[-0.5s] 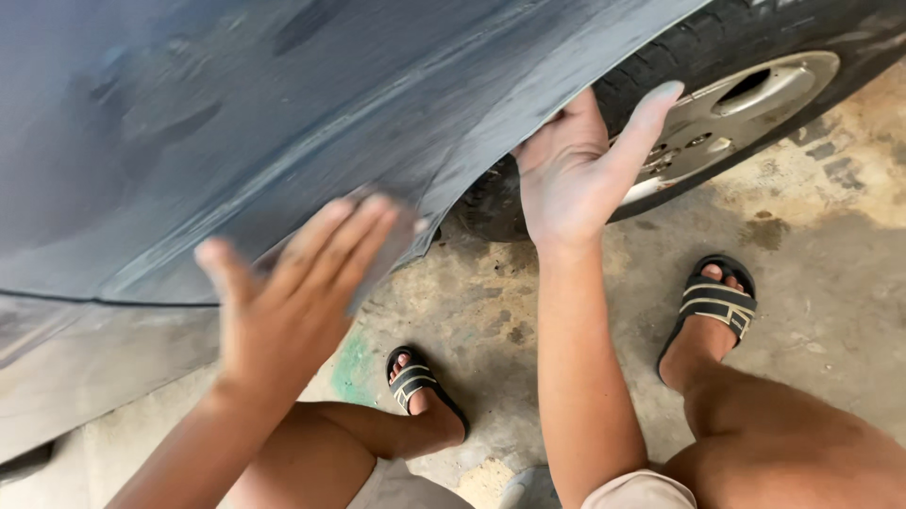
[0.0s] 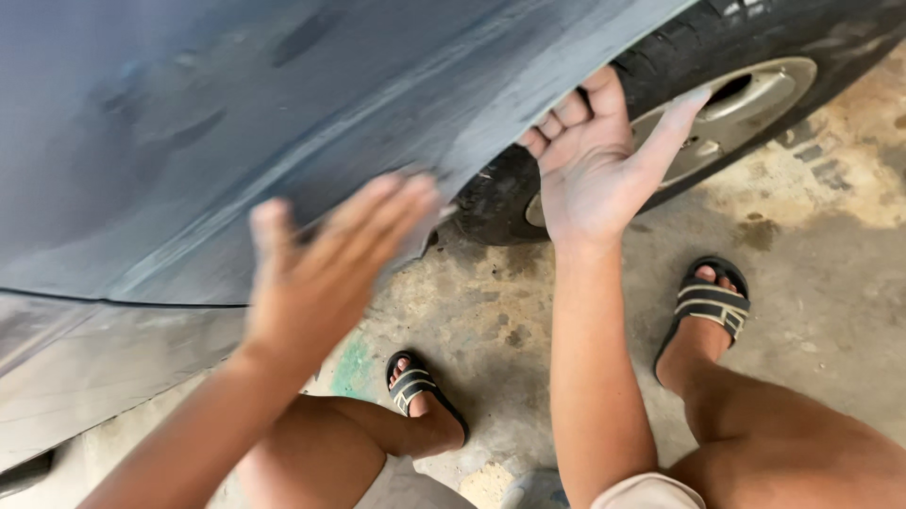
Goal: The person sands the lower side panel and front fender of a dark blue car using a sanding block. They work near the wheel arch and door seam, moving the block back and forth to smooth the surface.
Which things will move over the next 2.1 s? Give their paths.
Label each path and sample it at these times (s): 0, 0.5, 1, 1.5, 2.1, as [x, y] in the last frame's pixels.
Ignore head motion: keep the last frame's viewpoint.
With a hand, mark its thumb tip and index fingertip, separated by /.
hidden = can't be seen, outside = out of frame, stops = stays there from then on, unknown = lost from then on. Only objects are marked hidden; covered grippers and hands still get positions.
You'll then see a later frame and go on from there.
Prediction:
gray sanding block: [368, 230] [353, 260] [385, 238] [379, 251] [462, 167]
left hand: [372, 248]/[438, 197] [355, 263]/[416, 214] [386, 261]/[441, 200] [355, 256]/[435, 210] [424, 184]/[515, 139]
right hand: [697, 107]/[578, 83] [652, 98]/[512, 100] [692, 96]/[571, 87] [644, 100]/[535, 101] [635, 95]/[518, 76]

